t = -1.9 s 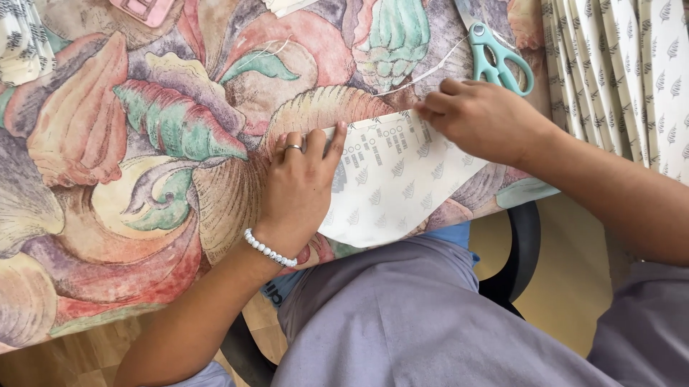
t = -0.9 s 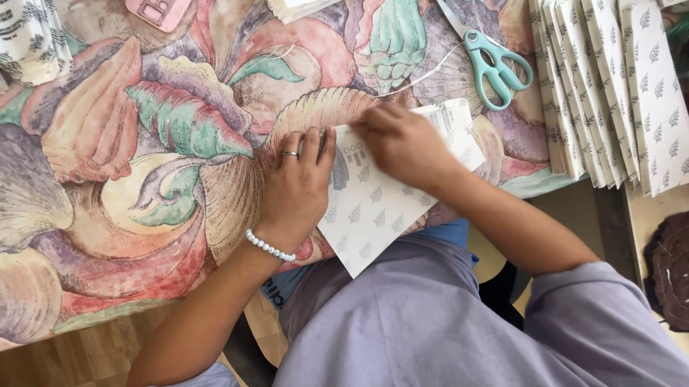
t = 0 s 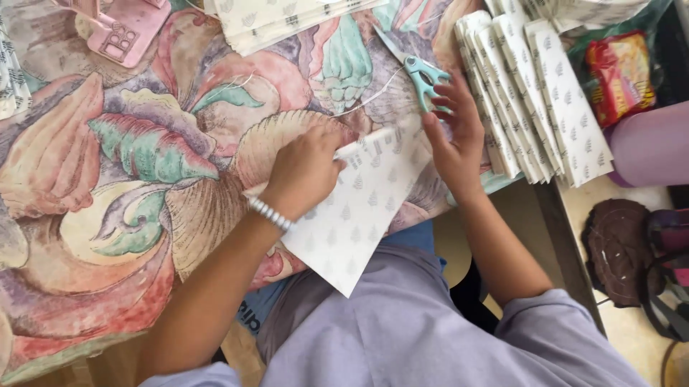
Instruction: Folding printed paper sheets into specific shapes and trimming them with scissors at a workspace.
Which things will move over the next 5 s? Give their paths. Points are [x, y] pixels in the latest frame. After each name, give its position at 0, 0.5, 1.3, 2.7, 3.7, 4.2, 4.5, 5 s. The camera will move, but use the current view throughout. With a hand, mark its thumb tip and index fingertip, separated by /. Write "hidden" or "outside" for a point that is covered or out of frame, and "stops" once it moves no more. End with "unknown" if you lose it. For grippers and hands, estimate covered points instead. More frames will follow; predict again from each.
white leaf-printed paper sheet: [353, 199] [307, 118] [374, 185] [360, 161] [352, 163] stops
left hand: [342, 164]/[332, 158] [256, 159]/[254, 154] [260, 203]/[245, 146] [285, 223]/[293, 210] stops
right hand: [427, 112]/[450, 74] [343, 138]/[343, 119] [386, 152]/[382, 145] [324, 214]/[319, 212] [374, 186]/[370, 186] [378, 183]/[378, 183] [389, 178]/[387, 178] [396, 177]/[392, 176]

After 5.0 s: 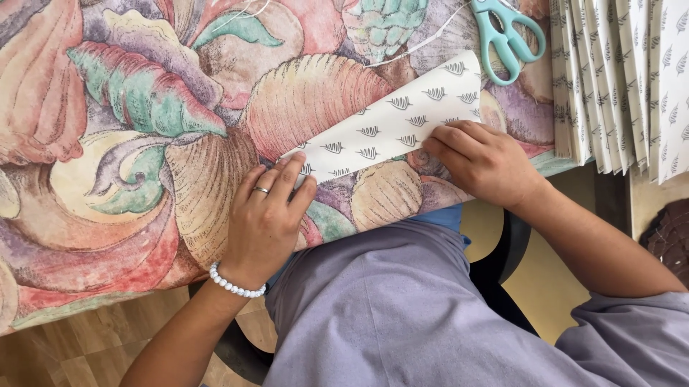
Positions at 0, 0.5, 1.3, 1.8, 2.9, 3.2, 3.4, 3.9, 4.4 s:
white leaf-printed paper sheet: [388, 127] [384, 129] [367, 133] [381, 127] [395, 122] [393, 122] [392, 116] [392, 122] [398, 103]
left hand: [303, 189]/[310, 179] [299, 185]/[308, 180] [297, 192]/[306, 183] [304, 204]/[342, 170] [297, 197]/[343, 169] [301, 193]/[343, 172] [311, 215]/[342, 173] [298, 198]/[342, 172] [337, 153]/[322, 133]
right hand: [439, 148]/[433, 145] [398, 158]/[398, 151] [364, 129]/[364, 113] [388, 146]/[393, 123] [445, 145]/[431, 139] [442, 145]/[434, 141] [378, 169]/[368, 125] [447, 76]/[451, 51] [347, 139]/[340, 100]

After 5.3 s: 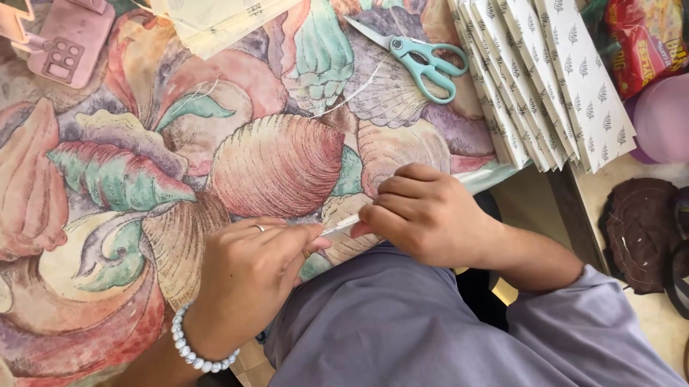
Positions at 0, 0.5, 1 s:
white leaf-printed paper sheet: [342, 225] [586, 72] [573, 59]
left hand: [311, 234]/[325, 233] [188, 116]/[189, 121] [220, 37]/[209, 27]
right hand: [348, 229]/[374, 217] [601, 32]/[601, 58] outside

